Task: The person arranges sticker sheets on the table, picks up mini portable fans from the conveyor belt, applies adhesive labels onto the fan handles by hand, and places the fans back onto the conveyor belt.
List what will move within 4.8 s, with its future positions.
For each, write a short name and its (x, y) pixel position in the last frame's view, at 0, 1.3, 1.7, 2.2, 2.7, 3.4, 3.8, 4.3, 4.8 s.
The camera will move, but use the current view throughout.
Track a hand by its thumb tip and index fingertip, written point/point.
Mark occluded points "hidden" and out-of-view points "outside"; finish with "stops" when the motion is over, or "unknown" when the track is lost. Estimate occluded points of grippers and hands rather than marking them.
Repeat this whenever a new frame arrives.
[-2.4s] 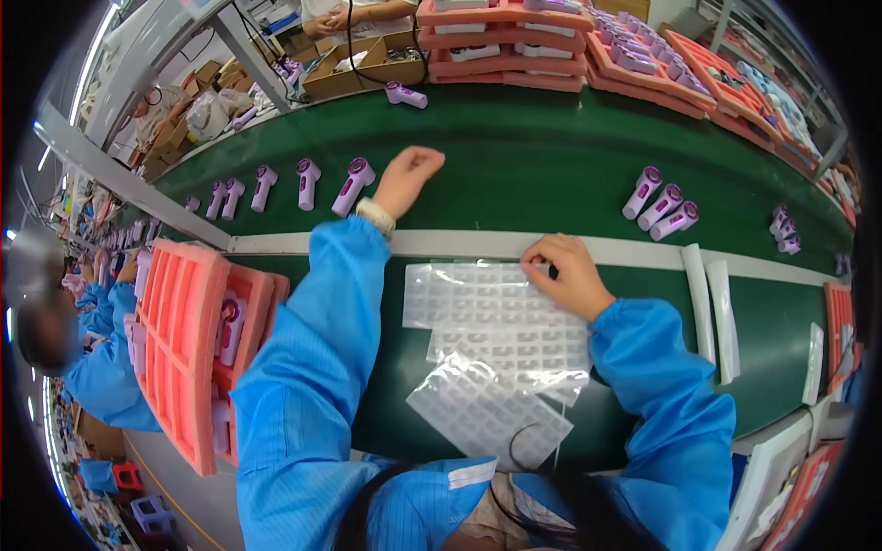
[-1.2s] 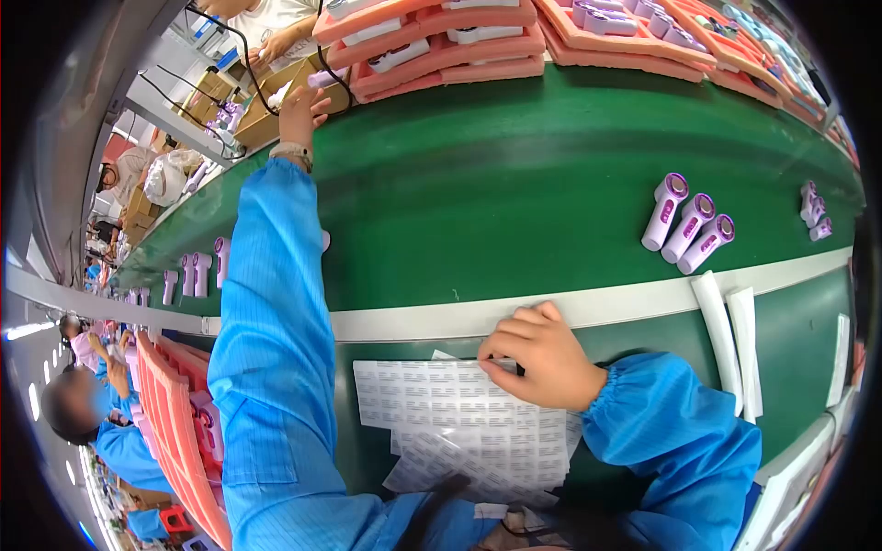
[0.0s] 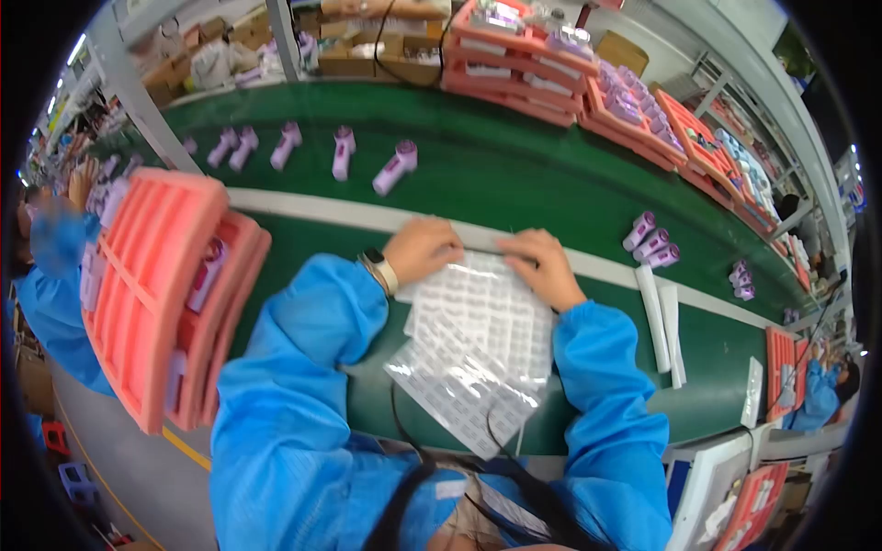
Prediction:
bunch of three purple mini fans: (343, 154) (374, 149) (404, 159) (354, 137) (477, 105) (491, 147) (479, 128) (471, 132) (470, 132)
left hand: (459, 255)/(456, 253) (422, 158)/(388, 157) (410, 178)/(396, 162) (367, 138)/(359, 136) (371, 104)/(453, 84) (354, 180)/(456, 149) (357, 141)/(459, 103) (332, 176)/(434, 116) (342, 139)/(451, 102)
right hand: (510, 267)/(503, 250) (549, 231)/(571, 193) (548, 231)/(567, 194) (550, 229)/(567, 192) (586, 158)/(650, 132) (577, 167)/(690, 149) (597, 156)/(657, 130) (526, 183)/(620, 112) (570, 162)/(641, 113)

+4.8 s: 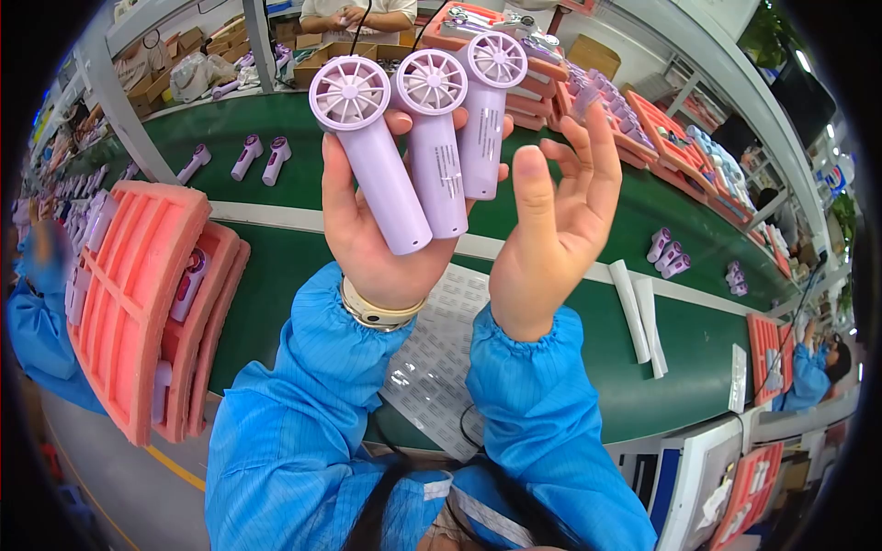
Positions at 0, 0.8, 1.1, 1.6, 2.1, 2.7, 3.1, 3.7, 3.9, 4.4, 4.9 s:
bunch of three purple mini fans: (423, 135) (402, 138) (420, 147) (321, 140) (348, 137) (393, 119) (459, 125) (486, 139) (498, 137) (516, 186) (534, 220)
left hand: (307, 146)/(400, 108) (310, 166)/(409, 127) (314, 178)/(408, 136) (255, 214)/(336, 158) (275, 199)/(359, 144) (257, 145)/(350, 116) (302, 136)/(393, 112) (309, 128)/(397, 109) (338, 114)/(410, 98) (491, 213)/(487, 192) (453, 237)/(459, 215)
right hand: (511, 154)/(583, 105) (420, 218)/(431, 191) (445, 186)/(478, 178) (419, 198)/(425, 178) (454, 187)/(427, 193) (420, 189)/(474, 188) (431, 170)/(484, 181) (454, 177)/(507, 197) (468, 184)/(505, 196) (756, 485)/(776, 448) (764, 495)/(800, 461)

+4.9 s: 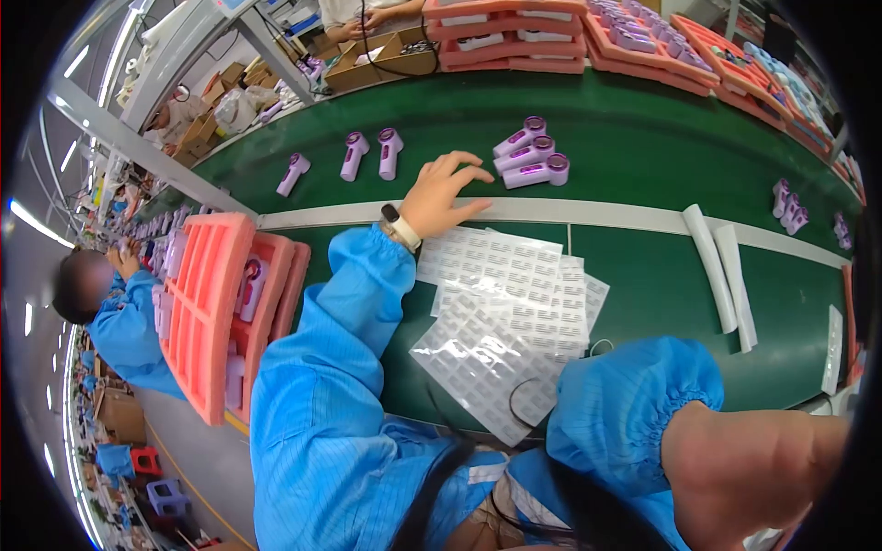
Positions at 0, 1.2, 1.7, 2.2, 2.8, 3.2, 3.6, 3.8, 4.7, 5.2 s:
bunch of three purple mini fans: (350, 157) (350, 157) (350, 157) (350, 157) (350, 157) (350, 157) (350, 157) (350, 157) (350, 157) (452, 140)
printed sticker sheet: (489, 262) (493, 263) (490, 262) (492, 262) (478, 252) (469, 251) (466, 261) (473, 264) (486, 271) (492, 267)
left hand: (485, 205)/(487, 180) (451, 257)/(450, 234) (452, 256)/(451, 230) (443, 242)/(436, 226) (436, 230)/(433, 223) (435, 227)/(432, 225) (443, 233)/(438, 236) (443, 233)/(435, 241) (455, 251)/(444, 244) (502, 150)/(459, 138)

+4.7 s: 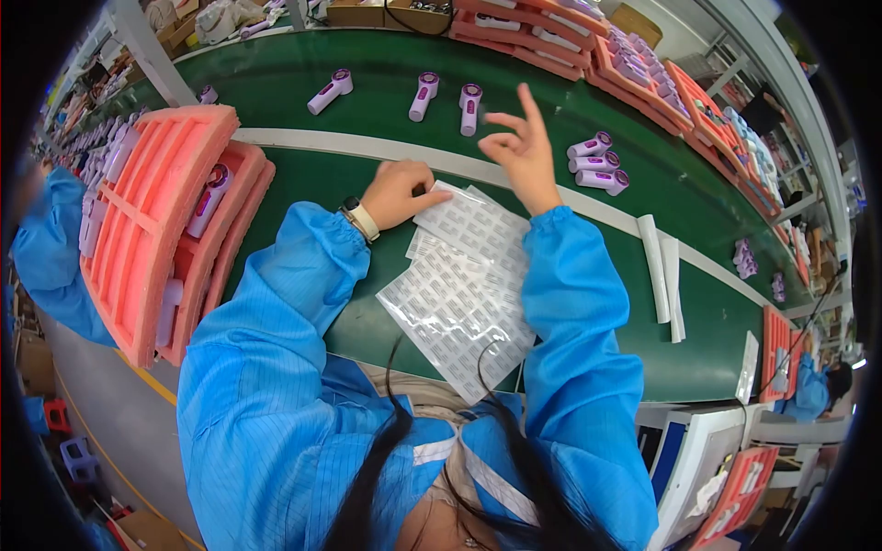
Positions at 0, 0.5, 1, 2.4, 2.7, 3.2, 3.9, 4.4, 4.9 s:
bunch of three purple mini fans: (419, 98) (470, 99) (380, 87) outside (494, 2) (474, 5) (492, 24) (472, 19) (474, 24)
left hand: (444, 200)/(429, 192) (500, 123)/(458, 100) (395, 110)/(377, 91) (348, 53)/(430, 48) (338, 45)/(420, 44) (348, 26)/(439, 14) (356, 28)/(450, 16) (359, 31)/outside (367, 32)/outside
right hand: (485, 145)/(523, 88) (547, 152)/(575, 127) (541, 151)/(562, 124) (559, 85)/(709, 87) (556, 76)/(717, 85) (531, 81)/(625, 37) (537, 65)/(621, 48) (492, 91)/(497, 90) (482, 90)/(492, 92)

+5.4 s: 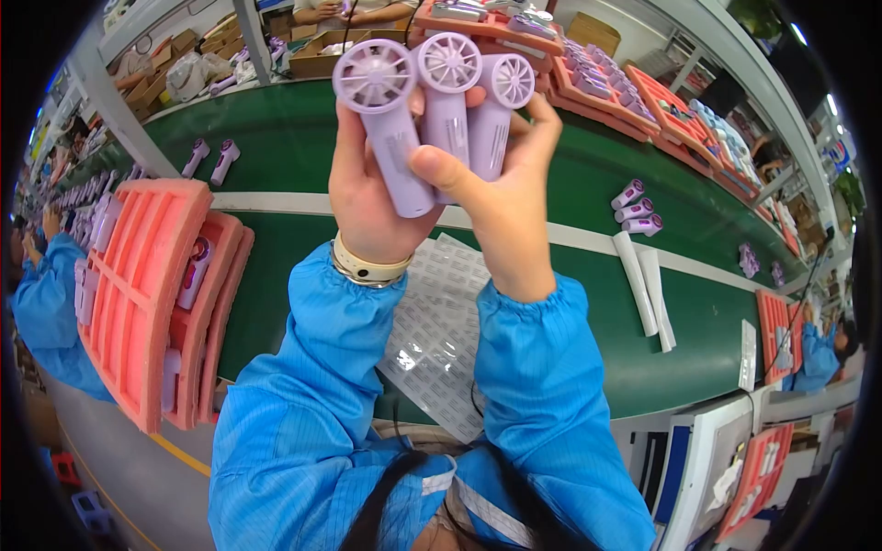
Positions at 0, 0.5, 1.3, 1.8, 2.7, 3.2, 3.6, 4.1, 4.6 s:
bunch of three purple mini fans: (438, 118) (546, 131) (430, 168) (469, 178) (516, 134) stops
left hand: (329, 103)/(419, 91) (386, 102)/(434, 99) (439, 188)/(432, 171) (440, 182)/(431, 168) (406, 163)/(405, 163) (393, 165)/(395, 171) (401, 203)/(404, 207) (431, 436)/(436, 429) (308, 441)/(293, 432)
right hand: (417, 152)/(507, 89) (491, 115)/(564, 101) (628, 159)/(676, 122) (616, 227)/(625, 217) (540, 253)/(541, 256) (547, 253)/(548, 251) (561, 276)/(564, 263) (508, 416)/(507, 403) (506, 421)/(506, 407)

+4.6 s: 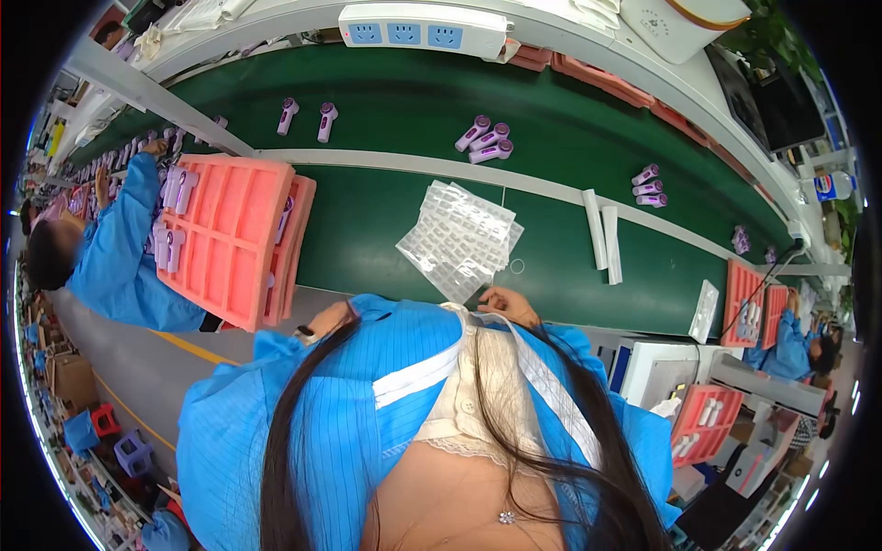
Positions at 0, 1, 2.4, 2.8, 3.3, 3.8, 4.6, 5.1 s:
left hand: (357, 321)/(347, 317) (363, 331)/(357, 332) (373, 317)/(367, 312) (365, 309)/(363, 308) (377, 277)/(378, 264) (391, 273)/(400, 244) (383, 280)/(391, 250) (383, 283)/(392, 252)
right hand: (480, 309)/(482, 300) (535, 317)/(535, 316) (503, 296)/(511, 302) (502, 322)/(501, 317) (495, 324)/(495, 322) (462, 322)/(466, 313) (506, 299)/(515, 294) (504, 309)/(513, 302)

